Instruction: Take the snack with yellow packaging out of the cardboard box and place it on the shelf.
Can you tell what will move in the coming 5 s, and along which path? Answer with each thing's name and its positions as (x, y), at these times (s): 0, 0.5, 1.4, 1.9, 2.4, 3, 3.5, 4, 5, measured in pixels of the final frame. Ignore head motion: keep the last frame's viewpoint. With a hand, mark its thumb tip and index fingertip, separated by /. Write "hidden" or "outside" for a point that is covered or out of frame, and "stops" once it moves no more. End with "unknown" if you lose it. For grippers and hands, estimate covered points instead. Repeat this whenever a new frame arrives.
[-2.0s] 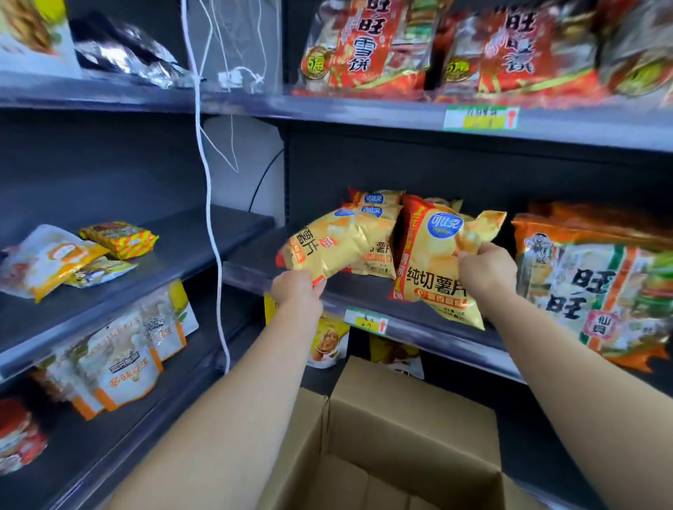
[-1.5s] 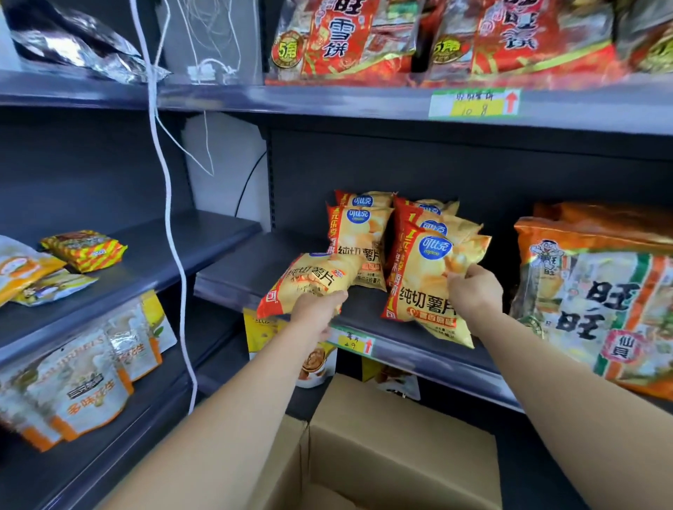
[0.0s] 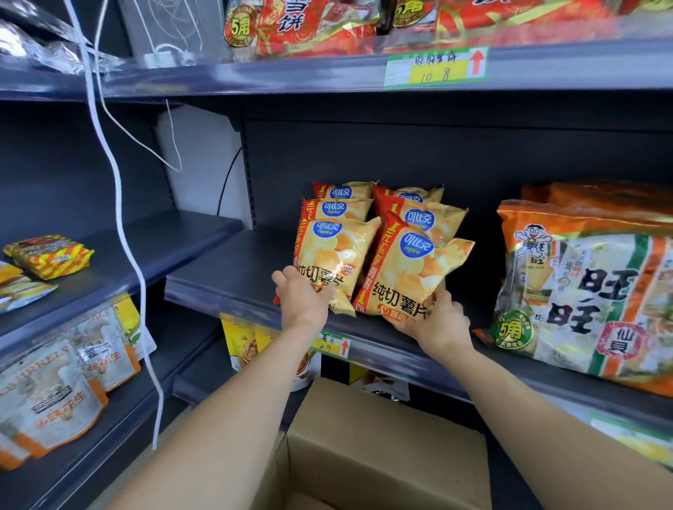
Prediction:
yellow potato chip bag: (331, 258) (332, 262) (326, 264) (335, 261) (332, 263) (321, 246) (322, 246) (331, 248) (324, 244)
yellow potato chip bag: (410, 273) (414, 273) (403, 278) (414, 270) (416, 268) (399, 254) (397, 255) (401, 256) (402, 261)
left hand: (333, 286)/(299, 274) (339, 307)/(299, 280) (323, 327)/(312, 303) (327, 291)/(305, 267) (343, 294)/(298, 246) (317, 277)/(286, 237) (316, 261)/(284, 237) (326, 254)/(299, 243) (324, 258)/(292, 237)
right hand: (400, 320)/(433, 295) (411, 333)/(439, 302) (384, 341)/(406, 310) (404, 304)/(416, 276) (402, 300)/(424, 273) (392, 286)/(412, 261) (376, 278)/(417, 266) (390, 289)/(421, 265) (410, 288)/(432, 269)

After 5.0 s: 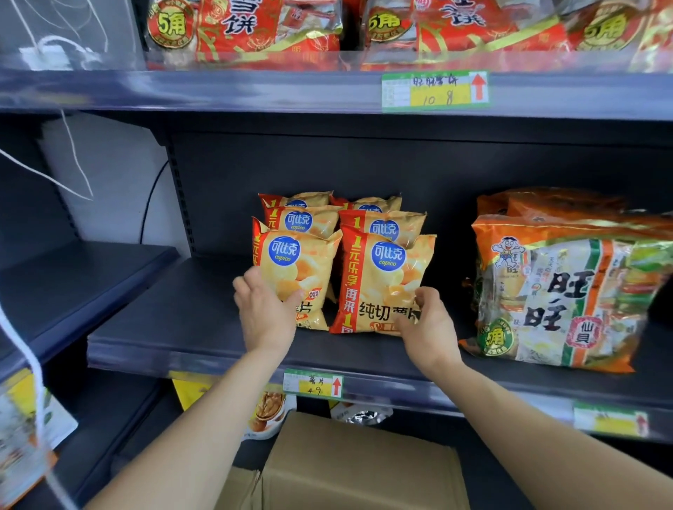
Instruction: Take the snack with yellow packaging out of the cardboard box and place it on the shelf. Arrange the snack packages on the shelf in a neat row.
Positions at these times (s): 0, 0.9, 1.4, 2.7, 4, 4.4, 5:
yellow potato chip bag: (292, 271) (314, 274) stops
orange and white rice cracker bag: (563, 294) (581, 292) (567, 292) (591, 290) stops
red rice cracker bag: (463, 26) (463, 26) (463, 26) (463, 26) (463, 26) (463, 26) (449, 29)
left hand: (300, 290)/(260, 271) (534, 313)/(514, 274) (535, 318)/(495, 270) (506, 326)/(478, 295) outside outside outside
right hand: (398, 311)/(415, 287) (595, 328)/(667, 307) (597, 322)/(595, 314) (584, 337)/(577, 322) outside outside outside

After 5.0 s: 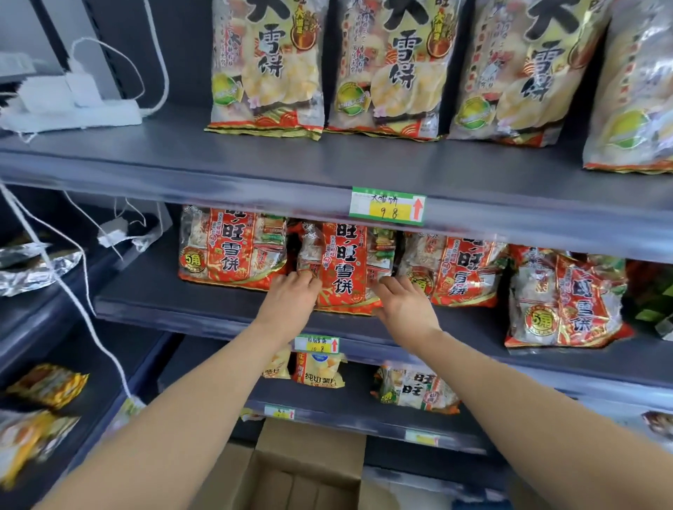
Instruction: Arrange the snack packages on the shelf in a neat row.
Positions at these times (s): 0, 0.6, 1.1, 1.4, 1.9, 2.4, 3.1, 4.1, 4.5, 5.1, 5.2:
left hand: (295, 316)/(306, 299) (315, 300)/(313, 262) (313, 284)/(300, 243) (311, 276)/(305, 247) (336, 293)/(340, 272) (351, 289)/(363, 259) (371, 294)/(383, 274) (459, 307)/(470, 277) (445, 321)/(461, 287) (316, 297)/(325, 273) (277, 294)/(287, 270)
right hand: (391, 325)/(382, 301) (373, 303)/(373, 267) (367, 297)/(370, 268) (382, 298)/(372, 265) (385, 294)/(376, 283) (436, 289)/(425, 270) (469, 303)/(464, 297) (560, 307)/(554, 306) (557, 333)/(545, 325) (379, 297)/(379, 285) (343, 294)/(349, 277)

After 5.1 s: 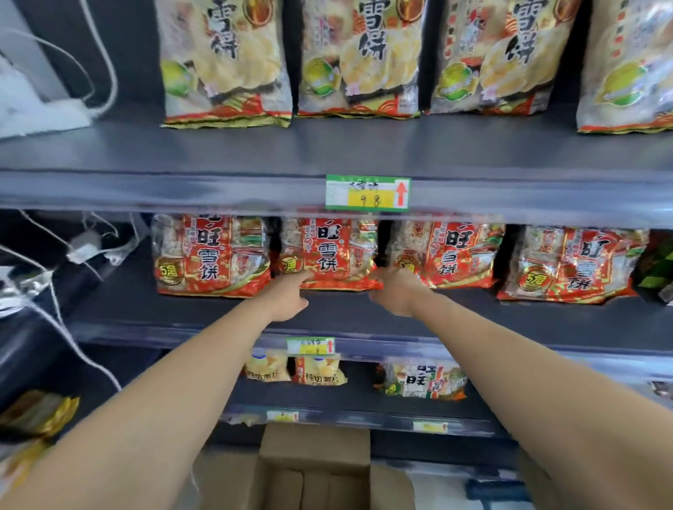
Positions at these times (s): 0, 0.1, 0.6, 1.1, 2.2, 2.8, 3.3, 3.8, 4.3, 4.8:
red rice cracker bag: (212, 253) (212, 253) (224, 251) (223, 248) (240, 265) stops
large pale snow cracker bag: (224, 58) (224, 58) (224, 58) (224, 58) (224, 58) (224, 58) (233, 43) (235, 55) (236, 45) (233, 43)
large pale snow cracker bag: (361, 55) (361, 55) (361, 55) (361, 55) (361, 55) (361, 55) (364, 17) (369, 33) (367, 32) (363, 30)
left hand: (307, 298)/(315, 270) (265, 299)/(274, 272) (218, 292)/(227, 272) (234, 266)/(228, 262) (282, 285)/(288, 275) (273, 176)/(290, 164) (239, 97)/(248, 79) (257, 103)/(251, 70) (254, 66)/outside (261, 56)/outside
right hand: (374, 291)/(373, 279) (335, 293)/(340, 273) (297, 293)/(295, 272) (309, 276)/(307, 258) (332, 287)/(334, 270) (329, 157)/(331, 147) (362, 76)/(359, 55) (362, 92)/(352, 65) (376, 54)/outside (384, 53)/outside

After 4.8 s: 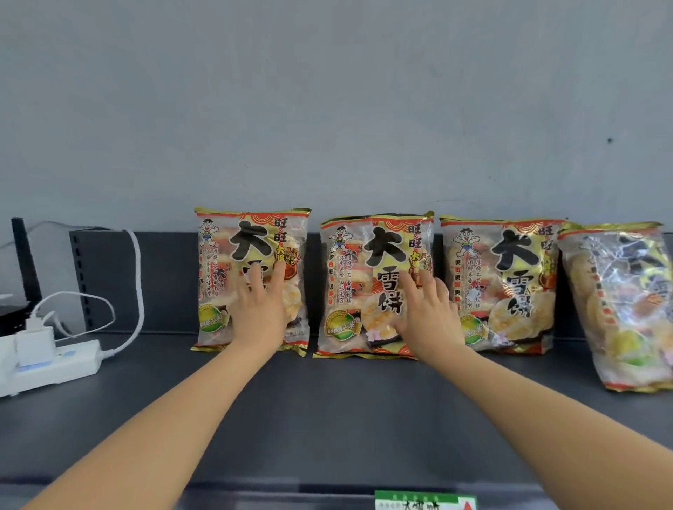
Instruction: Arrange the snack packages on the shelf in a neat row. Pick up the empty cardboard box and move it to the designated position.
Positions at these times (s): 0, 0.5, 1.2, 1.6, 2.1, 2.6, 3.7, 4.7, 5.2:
large pale snow cracker bag: (252, 280) (240, 277) (240, 277) (240, 277) (240, 277) (240, 277) (252, 276) (257, 302) (257, 302)
large pale snow cracker bag: (373, 286) (377, 277) (377, 277) (377, 277) (377, 277) (378, 282) (380, 279) (383, 308) (383, 308)
large pale snow cracker bag: (502, 284) (483, 280) (459, 281) (461, 284) (477, 283) (488, 281) (504, 292) stops
large pale snow cracker bag: (623, 305) (639, 300) (604, 286) (601, 284) (609, 283) (611, 290) stops
left hand: (283, 309)/(276, 257) (460, 324)/(473, 290) (544, 279)/(533, 223) (541, 274)/(518, 219) (539, 278)/(527, 233) (377, 349)/(376, 330) (267, 330)/(233, 271) (350, 378)/(345, 360) outside
right hand: (397, 312)/(404, 269) (585, 318)/(583, 281) (585, 339)/(646, 289) (599, 339)/(643, 287) (606, 328)/(605, 308) (492, 344)/(482, 331) (387, 348)/(374, 322) (394, 400)/(377, 374) outside

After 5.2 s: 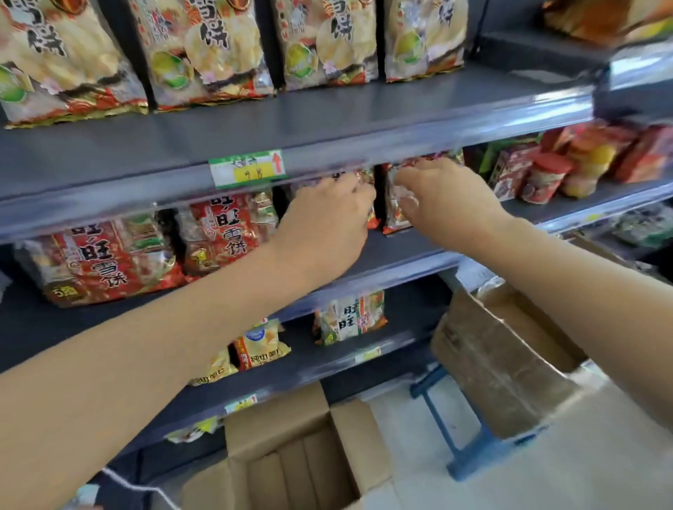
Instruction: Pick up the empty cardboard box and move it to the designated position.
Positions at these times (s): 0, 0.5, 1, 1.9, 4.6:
worn taped cardboard box: (520, 347) (520, 347) (518, 327) (605, 381) outside
left hand: (359, 211)/(363, 198) (538, 302)/(530, 296) (521, 331)/(500, 313) (621, 343)/(579, 302) unknown
right hand: (406, 194)/(402, 178) (617, 319)/(619, 314) (586, 343)/(638, 345) outside unknown

